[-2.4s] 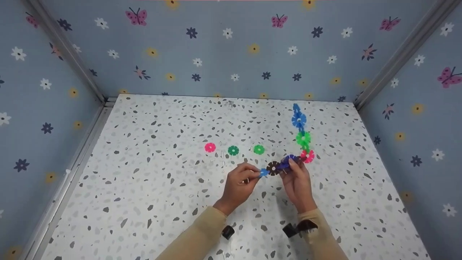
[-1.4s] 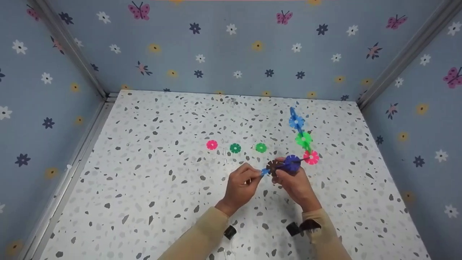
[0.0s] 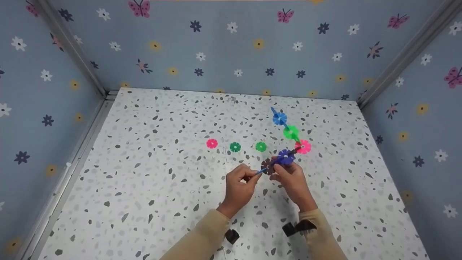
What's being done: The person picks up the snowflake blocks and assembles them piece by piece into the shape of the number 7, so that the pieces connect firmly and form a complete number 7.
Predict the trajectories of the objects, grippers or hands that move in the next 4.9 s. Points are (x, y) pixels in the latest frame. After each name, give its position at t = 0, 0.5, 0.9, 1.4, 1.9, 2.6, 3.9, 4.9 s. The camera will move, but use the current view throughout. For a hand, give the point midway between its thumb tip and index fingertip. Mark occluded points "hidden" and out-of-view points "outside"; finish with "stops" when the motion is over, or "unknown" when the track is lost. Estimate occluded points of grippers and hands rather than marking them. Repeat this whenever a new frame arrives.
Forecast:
multicolored snowflake block chain: (285, 157) (284, 155) (284, 153) (296, 151) (294, 153) (293, 160) stops
light blue snowflake block: (260, 173) (262, 171) (263, 172) (272, 168) (270, 171) stops
pink snowflake block: (212, 144) (212, 144) (212, 144) (212, 144) (212, 143) (216, 150) (252, 172) (258, 173)
left hand: (254, 172) (254, 170) (254, 171) (219, 152) (207, 137) (209, 144) (245, 168) (249, 171)

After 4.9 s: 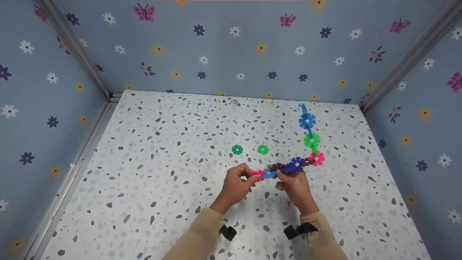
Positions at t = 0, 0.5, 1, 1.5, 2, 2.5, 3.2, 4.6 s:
light blue snowflake block: (269, 173) (269, 175) (272, 173) (274, 173) (276, 172) (275, 173) (274, 173) (278, 167)
dark green snowflake block: (237, 149) (237, 149) (237, 149) (237, 149) (237, 149) (237, 148) (236, 153) (252, 175)
left hand: (251, 173) (252, 175) (256, 173) (244, 163) (230, 148) (231, 143) (230, 149) (246, 175)
right hand: (269, 165) (268, 166) (272, 164) (274, 164) (276, 164) (274, 165) (275, 165) (281, 163)

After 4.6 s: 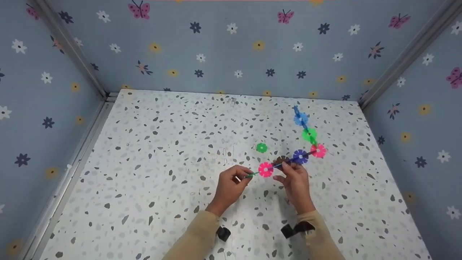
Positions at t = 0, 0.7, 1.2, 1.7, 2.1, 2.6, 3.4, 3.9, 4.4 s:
multicolored snowflake block chain: (300, 157) (303, 158) (304, 157) (303, 157) (302, 156) (305, 158) (316, 156) (320, 157) (323, 158)
light blue snowflake block: (276, 165) (279, 167) (280, 169) (279, 170) (279, 170) (281, 169) (292, 164) (295, 165) (298, 166)
pink snowflake block: (266, 170) (268, 171) (270, 171) (269, 173) (269, 175) (271, 172) (281, 168) (285, 168) (288, 169)
dark green snowflake block: (250, 175) (255, 176) (257, 177) (259, 179) (261, 181) (261, 177) (270, 171) (275, 170) (277, 171)
left hand: (244, 174) (245, 177) (247, 178) (251, 179) (252, 180) (254, 175) (252, 154) (254, 145) (257, 141)
right hand: (280, 162) (279, 161) (280, 159) (279, 160) (279, 161) (281, 160) (292, 156) (296, 157) (299, 158)

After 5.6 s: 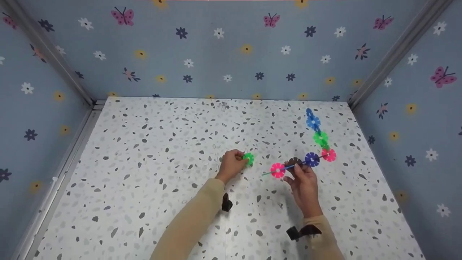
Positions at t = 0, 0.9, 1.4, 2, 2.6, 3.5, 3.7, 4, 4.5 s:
multicolored snowflake block chain: (312, 160) (311, 159) (312, 160) (308, 160) (308, 162) (303, 162) (301, 157) (291, 150) (274, 148)
light blue snowflake block: (288, 168) (286, 165) (284, 166) (282, 167) (282, 170) (277, 173) (277, 170) (272, 170) (264, 171)
pink snowflake block: (278, 170) (275, 167) (275, 167) (272, 168) (272, 172) (268, 176) (267, 174) (264, 177) (259, 180)
dark green snowflake block: (267, 173) (265, 169) (264, 169) (262, 170) (261, 175) (258, 180) (258, 179) (256, 186) (255, 189)
light green snowflake block: (248, 159) (250, 173) (250, 172) (249, 172) (251, 178) (249, 183) (249, 184) (250, 192) (251, 197)
left hand: (242, 155) (245, 171) (244, 170) (244, 170) (243, 177) (243, 181) (243, 183) (245, 190) (247, 197)
right hand: (289, 161) (288, 157) (287, 160) (284, 160) (283, 164) (279, 167) (277, 164) (274, 162) (262, 162)

